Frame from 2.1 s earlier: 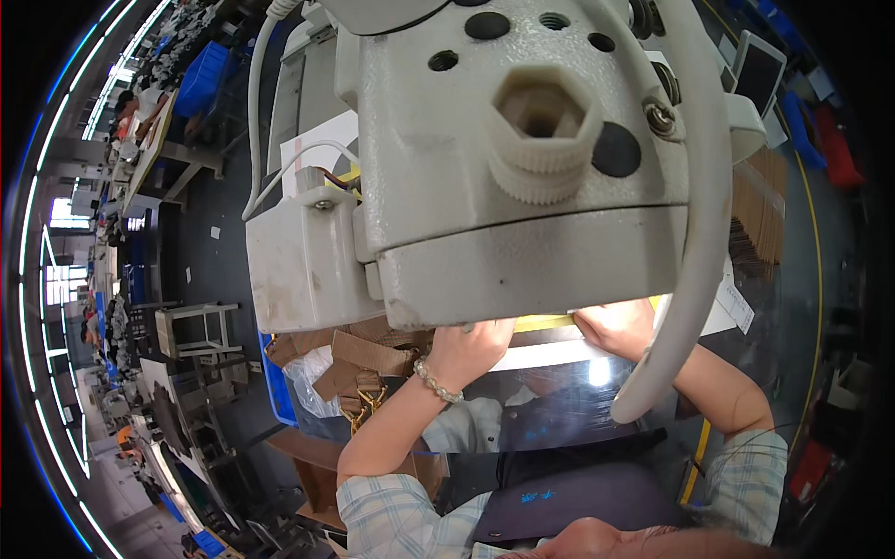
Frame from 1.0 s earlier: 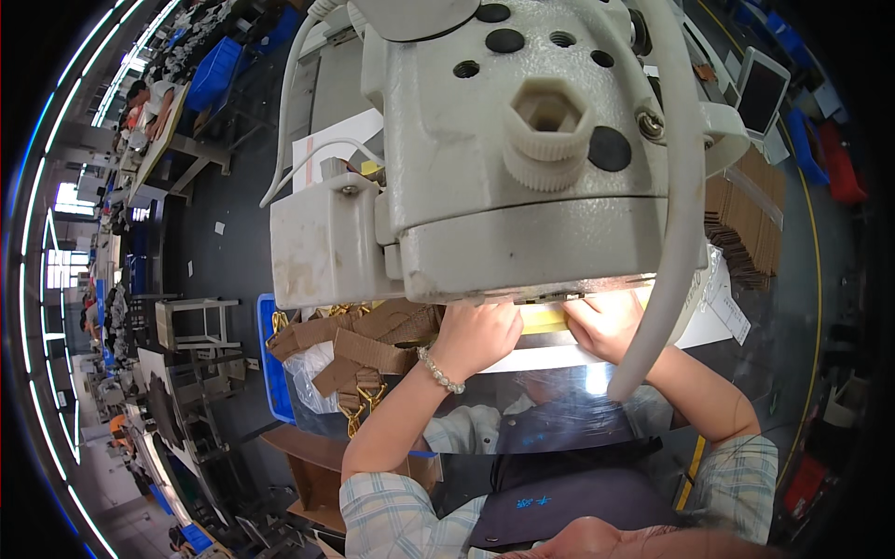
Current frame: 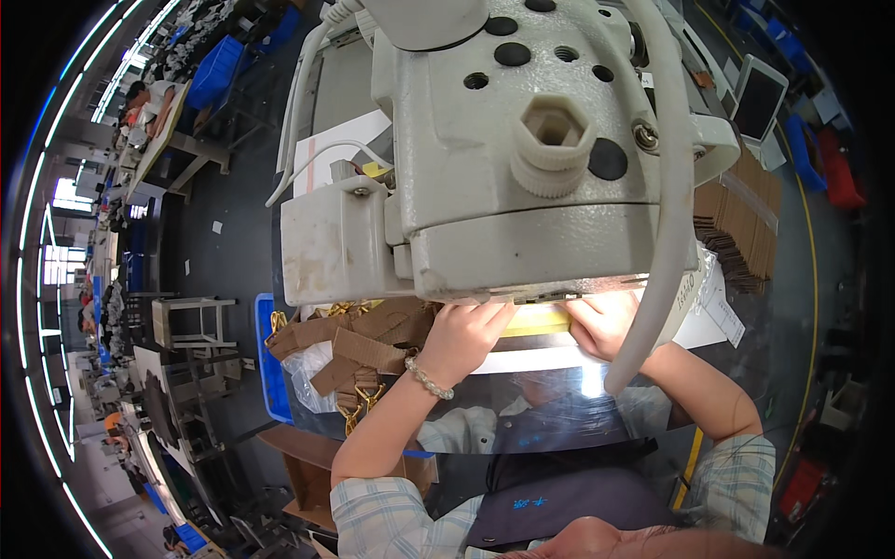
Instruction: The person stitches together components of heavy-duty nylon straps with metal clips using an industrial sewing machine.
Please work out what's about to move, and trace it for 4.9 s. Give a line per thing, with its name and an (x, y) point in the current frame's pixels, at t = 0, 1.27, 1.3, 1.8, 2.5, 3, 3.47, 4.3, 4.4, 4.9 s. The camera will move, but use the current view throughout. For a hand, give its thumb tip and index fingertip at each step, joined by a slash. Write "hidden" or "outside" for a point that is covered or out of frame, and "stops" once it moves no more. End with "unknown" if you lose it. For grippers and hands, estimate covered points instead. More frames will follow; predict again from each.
left hand: (498, 322)/(508, 302) (504, 324)/(512, 311) (506, 324)/(513, 311) (504, 322)/(507, 313) (502, 324)/(509, 311) (498, 323)/(508, 308) (495, 308)/(507, 286) (488, 299)/(486, 297) (490, 308)/(500, 289) (516, 297)/(535, 271)
right hand: (581, 320)/(566, 300) (584, 322)/(574, 305) (583, 322)/(574, 304) (581, 320)/(571, 293) (573, 333)/(569, 292) (571, 326)/(560, 288) (566, 299)/(553, 268) (567, 297)/(555, 267) (568, 308)/(553, 281) (573, 310)/(553, 279)

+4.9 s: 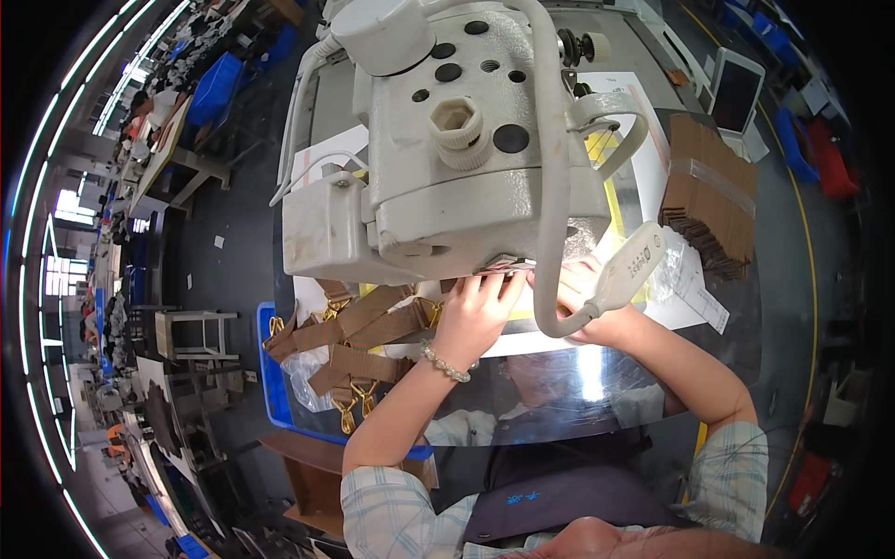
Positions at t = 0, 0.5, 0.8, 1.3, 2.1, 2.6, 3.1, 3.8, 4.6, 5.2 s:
brown strap with gold clip: hidden (519, 297) (516, 297) hidden hidden hidden (514, 275) (522, 277) (517, 275) (519, 332)
left hand: (502, 295)/(518, 268) (496, 295)/(498, 274) (492, 306)/(500, 276) (494, 309)/(500, 277) (488, 298)/(489, 275) (484, 292)/(485, 272) (495, 308)/(502, 278) (494, 303)/(503, 280) (491, 291)/(498, 269) (496, 341)/(507, 331)
right hand: (557, 305)/(535, 275) (558, 305)/(536, 275) (559, 306)/(536, 276) (558, 306)/(536, 278) (544, 295)/(535, 273) (543, 283)/(535, 266) (558, 310)/(538, 283) (553, 305)/(536, 283) (560, 286)/(548, 272) (565, 339)/(564, 337)

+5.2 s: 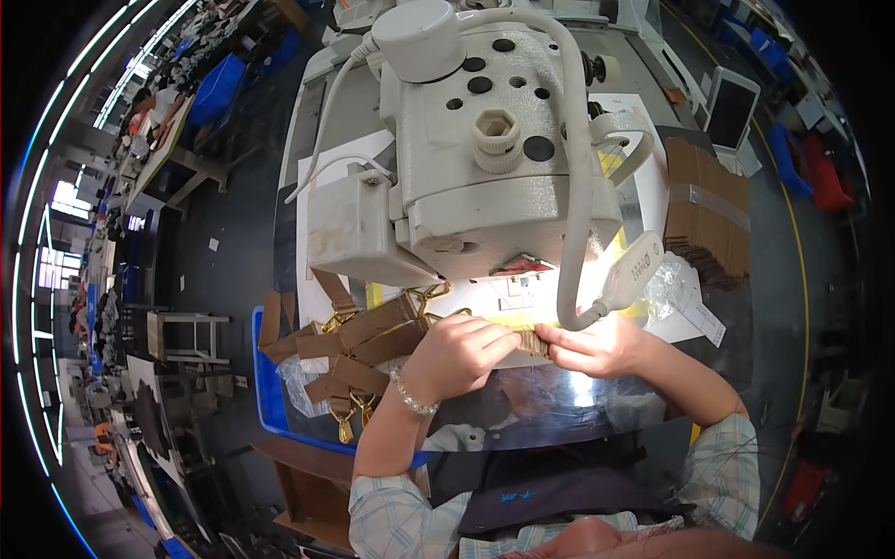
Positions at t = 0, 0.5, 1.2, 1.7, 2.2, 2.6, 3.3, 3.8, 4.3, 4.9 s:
brown strap with gold clip: (520, 341) (517, 338) (496, 337) (480, 334) (393, 318) (403, 359) stops
left hand: (498, 349)/(509, 340) (512, 330)/(516, 317) (480, 304)/(468, 296) (417, 279)/(407, 276) (306, 301)/(306, 304) (285, 312)/(273, 295) (344, 285)/(319, 261) (261, 417)/(258, 407) (394, 427)/(400, 423) (408, 390)/(399, 380)
right hand: (565, 348)/(564, 346) (559, 324)/(549, 330) (554, 339)/(549, 337) (540, 344)/(540, 341) (465, 356)/(450, 333) (466, 398)/(438, 358) (585, 340)/(579, 331) (584, 336)/(578, 329) (580, 337)/(570, 332) (571, 348)/(562, 345)

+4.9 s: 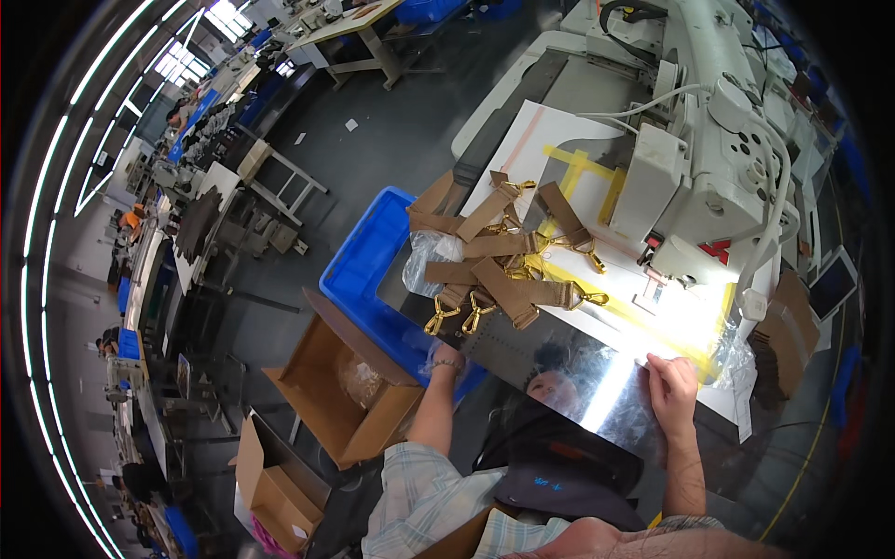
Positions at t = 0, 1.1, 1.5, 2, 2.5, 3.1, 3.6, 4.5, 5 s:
gold metal snap clip: hidden hidden (420, 397) (634, 359) (690, 345) (656, 363) (657, 357) (652, 385) (653, 381)
small clear plastic wrapper: hidden hidden (422, 381) (616, 335) (665, 318) (712, 342) (741, 365) hidden hidden
left hand: (461, 342)/(459, 329) (434, 348)/(430, 343) (416, 366)/(419, 361) (617, 338)/(618, 316) (655, 304)/(668, 315) (662, 352)/(669, 357) (658, 357)/(668, 348) (641, 391)/(649, 380) (642, 386)/(655, 374)
right hand: (654, 367)/(652, 359) (653, 370)/(651, 361) (655, 369)/(654, 360) (636, 359)/(632, 344) (694, 340)/(697, 356) (720, 358)/(715, 354) (748, 380)/(762, 368) (734, 375)/(740, 369) (789, 397)/(784, 408)

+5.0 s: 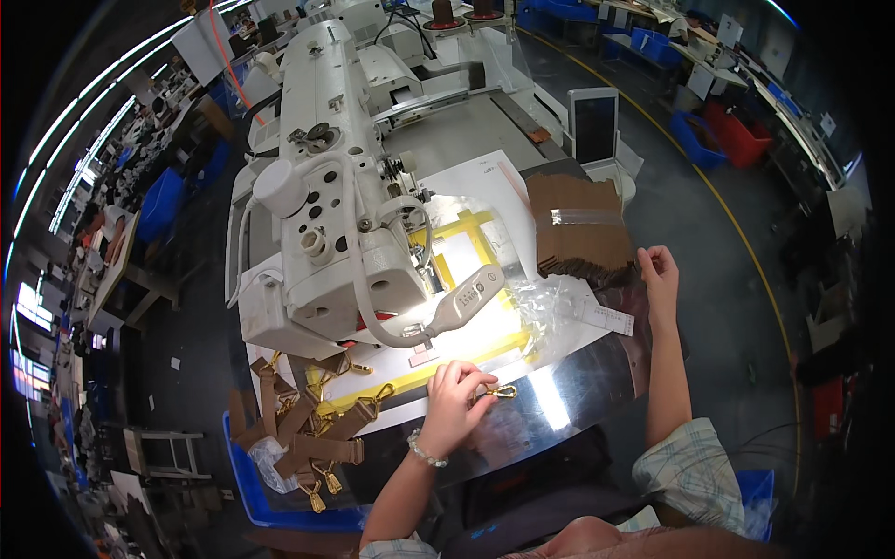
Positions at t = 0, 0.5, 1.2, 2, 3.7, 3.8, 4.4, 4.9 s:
brown nylon webbing strip: hidden (631, 276) (639, 294) (506, 426) (514, 430) (512, 432) (513, 419) (509, 417)
left hand: (494, 402)/(492, 384) (492, 404)/(489, 386) (490, 399)/(488, 384) (469, 446)/(472, 425) (481, 458)/(483, 444) (486, 456)/(483, 439) (488, 444)/(485, 432) (478, 437)/(478, 428)
right hand: (636, 251)/(643, 261) (631, 255)/(630, 260) (651, 305)/(654, 309) (557, 405)/(559, 410) (551, 421)/(552, 418) (548, 415)/(548, 415) (544, 403)/(539, 400) (537, 417)/(533, 403)

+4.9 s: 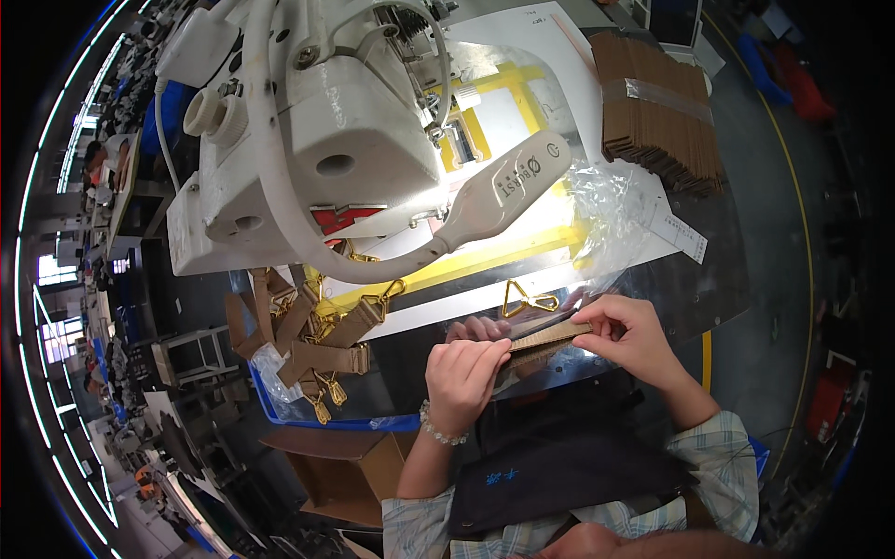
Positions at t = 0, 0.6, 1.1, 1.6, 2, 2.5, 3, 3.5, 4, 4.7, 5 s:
brown nylon webbing strip: (545, 334) (511, 329) (456, 318) (461, 339) (475, 349) (485, 336) (487, 337) (483, 337) (485, 336) (516, 343) (500, 351)
brown nylon webbing strip: (545, 349) (532, 353) (516, 352) (524, 344) (524, 344) (524, 344) (524, 344) (524, 344) (524, 344) hidden hidden
white gooseneck LED lamp: (509, 186) (509, 186) (509, 186) (509, 186) (509, 186) (539, 179) (549, 180) (518, 177) stops
left hand: (505, 352)/(506, 343) (468, 353)/(463, 346) (418, 349)/(413, 340) (441, 361)/(445, 352) (478, 361)/(470, 328) (488, 349)/(483, 318) (491, 356)/(480, 318) (489, 355)/(473, 318) (488, 348)/(466, 318) (499, 353)/(512, 346) (504, 357)/(516, 352)
right hand: (579, 341)/(577, 321) (575, 336)/(576, 320) (554, 337)/(560, 312) (526, 331)/(517, 341) (527, 285)/(535, 230) (538, 223)/(504, 170) (534, 230)/(514, 171) (509, 222)/(488, 167) (541, 243)/(543, 182) (534, 343)/(521, 333) (533, 347)/(520, 337)

